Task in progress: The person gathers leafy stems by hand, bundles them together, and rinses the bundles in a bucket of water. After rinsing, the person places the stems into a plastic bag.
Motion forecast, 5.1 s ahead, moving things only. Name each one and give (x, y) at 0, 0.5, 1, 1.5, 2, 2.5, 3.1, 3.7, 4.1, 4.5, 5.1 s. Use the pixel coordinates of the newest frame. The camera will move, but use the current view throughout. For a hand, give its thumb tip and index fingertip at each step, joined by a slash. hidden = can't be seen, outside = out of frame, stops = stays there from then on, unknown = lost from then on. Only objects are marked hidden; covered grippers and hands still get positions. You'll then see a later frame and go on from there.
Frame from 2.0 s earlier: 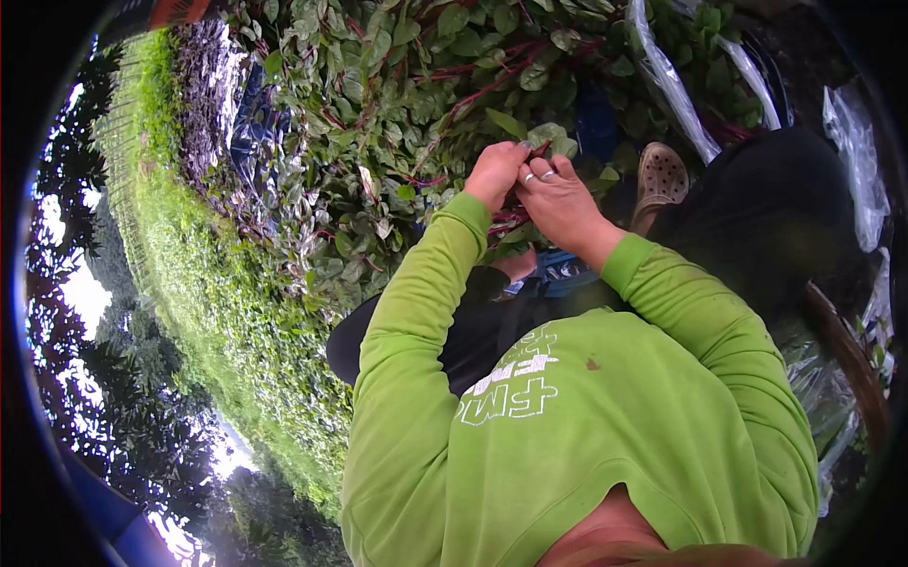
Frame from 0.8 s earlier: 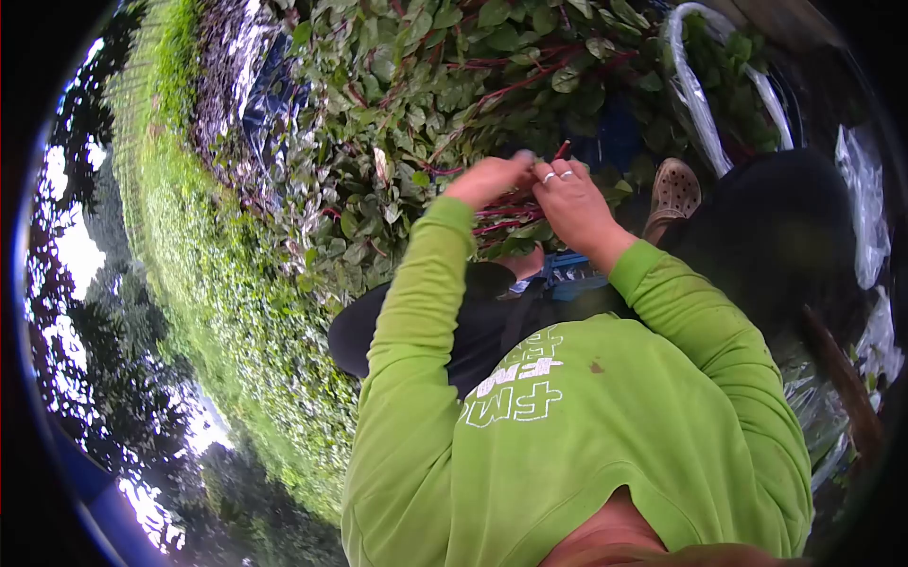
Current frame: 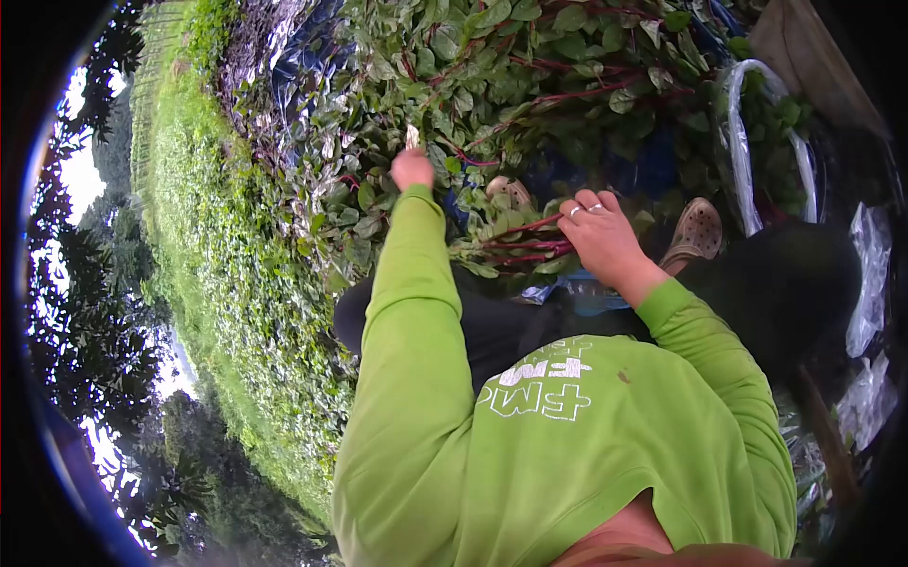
bunch of leafy red stems: (528, 244) (513, 238) (543, 226) (581, 177) (529, 193) (609, 183) (618, 150) (596, 202) (616, 183) (622, 185) (639, 178)
left hand: (413, 155)/(419, 152) (476, 147)/(482, 140) (566, 168)/(554, 149) (560, 201)/(568, 124) (588, 208)/(595, 179) (603, 168)/(612, 129) (603, 119)/(610, 116) (610, 78)/(621, 63) (617, 117)/(623, 111) (631, 139)/(640, 140) (651, 139)/(654, 128)
right hand: (575, 234)/(570, 227) (565, 230)/(555, 220) (583, 218)/(570, 192) (618, 156)/(615, 119) (593, 234)/(587, 137) (639, 189)/(640, 181) (646, 141)/(648, 137) (626, 192)/(625, 188) (646, 169)/(635, 148) (660, 181)/(657, 172) (671, 180)/(672, 172)

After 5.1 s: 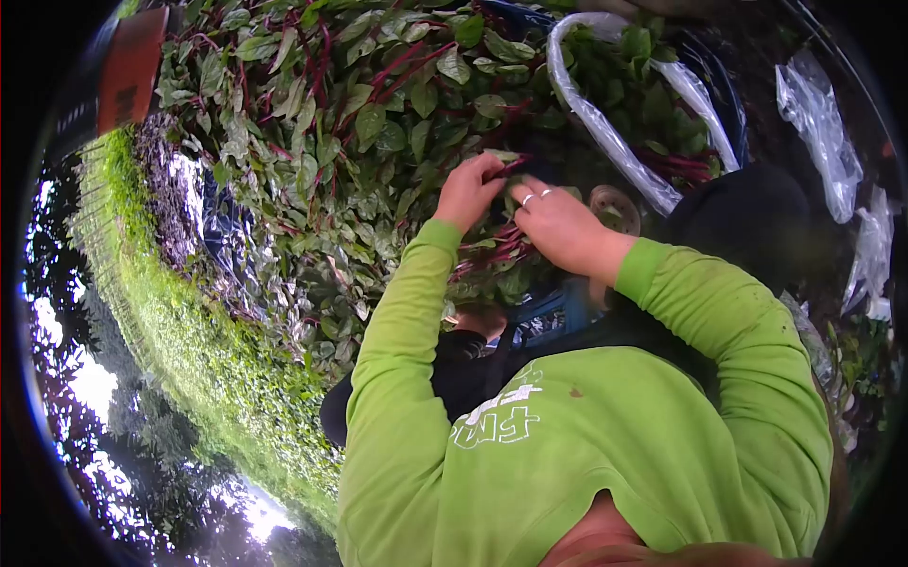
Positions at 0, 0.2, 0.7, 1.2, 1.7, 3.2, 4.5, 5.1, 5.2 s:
bunch of leafy red stems: (497, 248) (494, 250) (500, 244) (487, 258) (477, 278) (483, 252) (469, 295) (479, 268) (473, 271)
left hand: (503, 184)/(501, 170) (498, 219)/(503, 206) (487, 145)/(483, 137) (499, 173)/(517, 189) (470, 186)/(469, 188) (465, 168)/(469, 155) (454, 211)/(458, 199) (447, 174)/(439, 148) (448, 191)/(445, 164)
right hand: (529, 228)/(528, 218) (523, 228)/(523, 218) (534, 224)/(536, 216) (516, 225)/(512, 222) (492, 249)/(488, 245) (520, 223)/(515, 216) (502, 264)/(491, 256) (521, 237)/(509, 228) (510, 240)/(497, 229)

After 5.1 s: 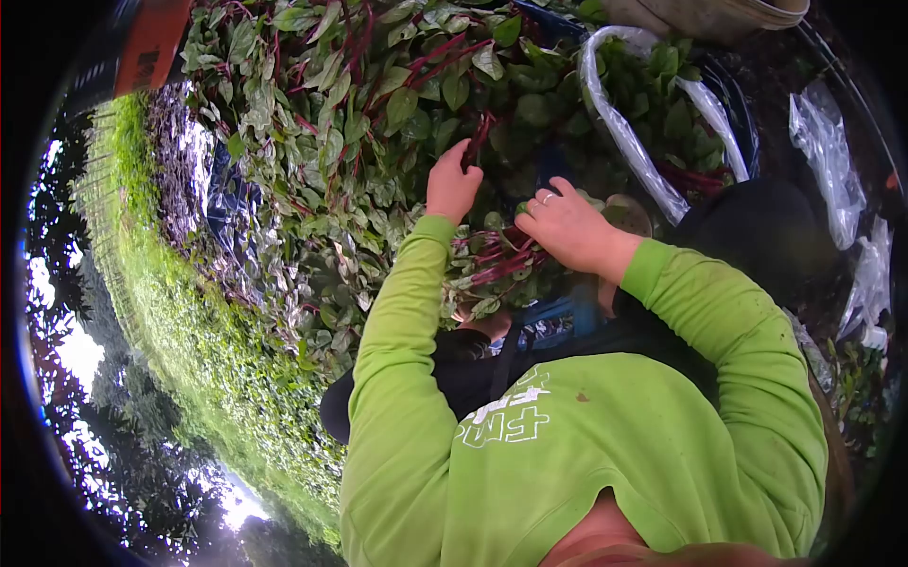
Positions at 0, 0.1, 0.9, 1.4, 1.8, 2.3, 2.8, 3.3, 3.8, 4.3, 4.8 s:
bunch of leafy red stems: (499, 261) (494, 263) (534, 242) (507, 239) (486, 260) (489, 261) (475, 264) (457, 271) (461, 276) (457, 279) (471, 277)
left hand: (472, 166)/(466, 140) (473, 183)/(471, 156) (533, 152)/(530, 148) (480, 215)/(481, 211) (394, 225)/(390, 215) (441, 226)/(413, 198) (435, 233)/(390, 198) (318, 284)/(309, 278) (433, 274)/(436, 257) (358, 276)/(359, 277) (436, 237)/(433, 222)
right hand: (543, 234)/(532, 223) (533, 235)/(521, 223) (568, 234)/(563, 224) (553, 220)/(548, 209) (540, 236)/(529, 223) (535, 243)/(521, 231) (526, 243)/(512, 229) (517, 246)/(504, 235) (511, 252)/(498, 242) (516, 254)/(501, 243) (513, 259)/(495, 251)

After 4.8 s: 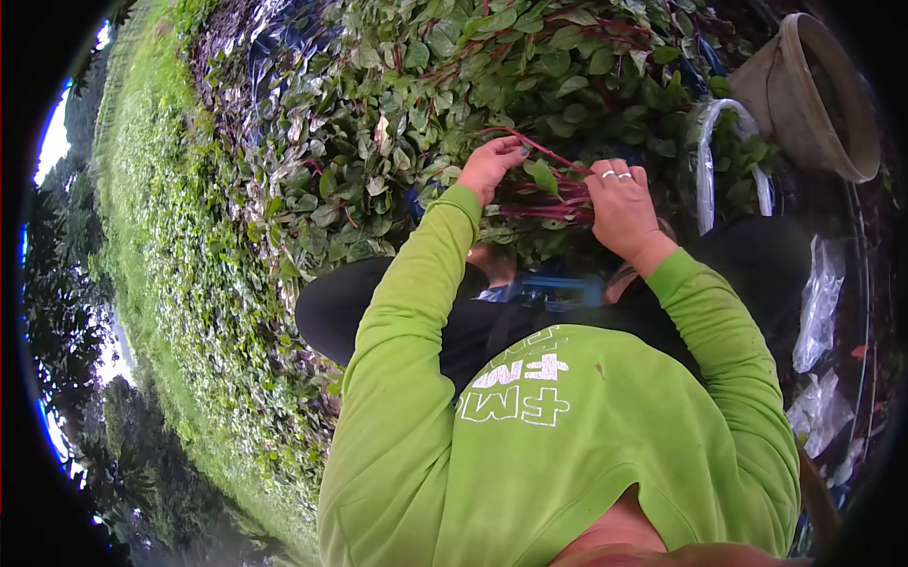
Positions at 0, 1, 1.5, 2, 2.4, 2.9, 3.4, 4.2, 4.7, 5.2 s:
bunch of leafy red stems: (542, 201) (539, 206) (573, 197) (535, 161) (540, 204) (572, 183) (579, 192) (580, 187) (575, 179) (557, 188)
left hand: (525, 151)/(524, 141) (452, 151)/(438, 125) (574, 219)/(576, 182) (545, 176)/(557, 152) (577, 179)/(579, 145) (608, 111)/(608, 111) (617, 101)/(625, 85) (608, 44)/(623, 36) (535, 112)/(558, 107) (554, 147)/(548, 138)
right hand: (603, 201)/(594, 186) (597, 206)/(588, 191) (596, 206)/(590, 183) (567, 194)/(567, 138) (580, 209)/(578, 191) (614, 192)/(613, 178) (617, 203)/(613, 187) (621, 191)/(621, 184) (617, 173)/(614, 169) (602, 183)/(598, 166)

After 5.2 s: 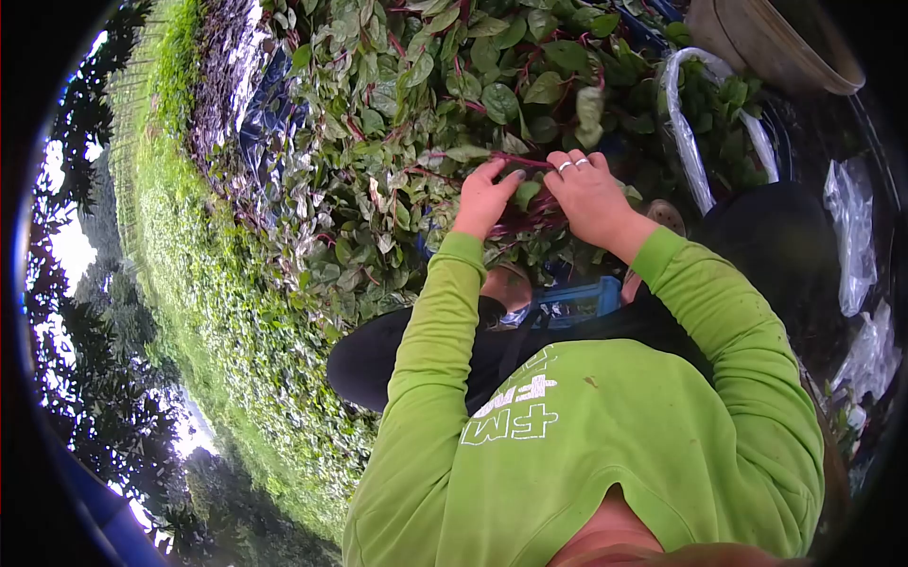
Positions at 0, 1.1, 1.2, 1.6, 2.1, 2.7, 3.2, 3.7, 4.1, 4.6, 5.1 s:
bunch of leafy red stems: (528, 215) (547, 232) (545, 226) (530, 224) (511, 226) (506, 231) (508, 225) (514, 232) (525, 215) (531, 220) (543, 221)
left hand: (516, 173)/(510, 164) (584, 98)/(594, 93) (555, 82)/(564, 79) (514, 150)/(528, 144) (414, 142)/(415, 139) (405, 164)/(402, 163) (328, 199)/(337, 197) (354, 186)/(363, 181) (484, 178)/(466, 174) (527, 163)/(524, 173) (561, 178)/(553, 192)
right hand: (568, 199)/(558, 183) (596, 227)/(590, 216) (594, 223)/(588, 210) (576, 206)/(574, 191) (568, 215)/(555, 198) (572, 229)/(532, 201) (574, 222)/(537, 184) (570, 224)/(548, 203) (570, 216)/(548, 190) (570, 215)/(550, 187) (579, 221)/(571, 196)

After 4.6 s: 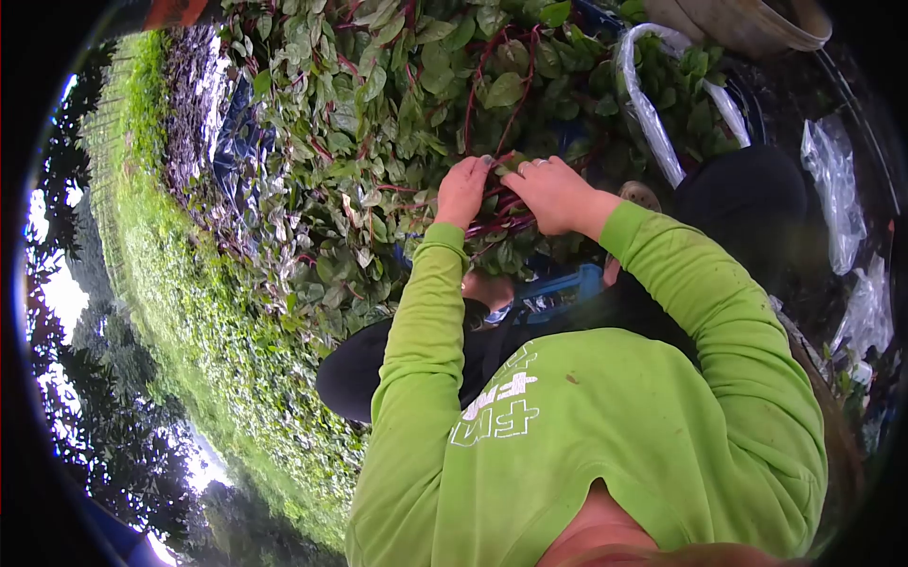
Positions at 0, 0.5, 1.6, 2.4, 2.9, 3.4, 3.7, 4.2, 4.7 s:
bunch of leafy red stems: (499, 218) (512, 218) (487, 235) (507, 218) (500, 231) (510, 223) (485, 238) (482, 254) (477, 256)
left hand: (489, 162)/(488, 172) (525, 172)/(521, 187) (375, 185)/(371, 180) (503, 169)/(515, 154) (437, 187)/(444, 173) (506, 77)/(505, 63) (420, 73)/(424, 62) (477, 228)/(489, 219) (416, 192)/(417, 189)
right hand: (537, 209)/(514, 184) (548, 214)/(537, 189) (529, 220)/(512, 208) (542, 203)/(515, 176) (541, 220)/(526, 201) (546, 216)/(523, 194) (532, 228)/(507, 208) (529, 244)/(491, 215) (534, 247)/(495, 226)

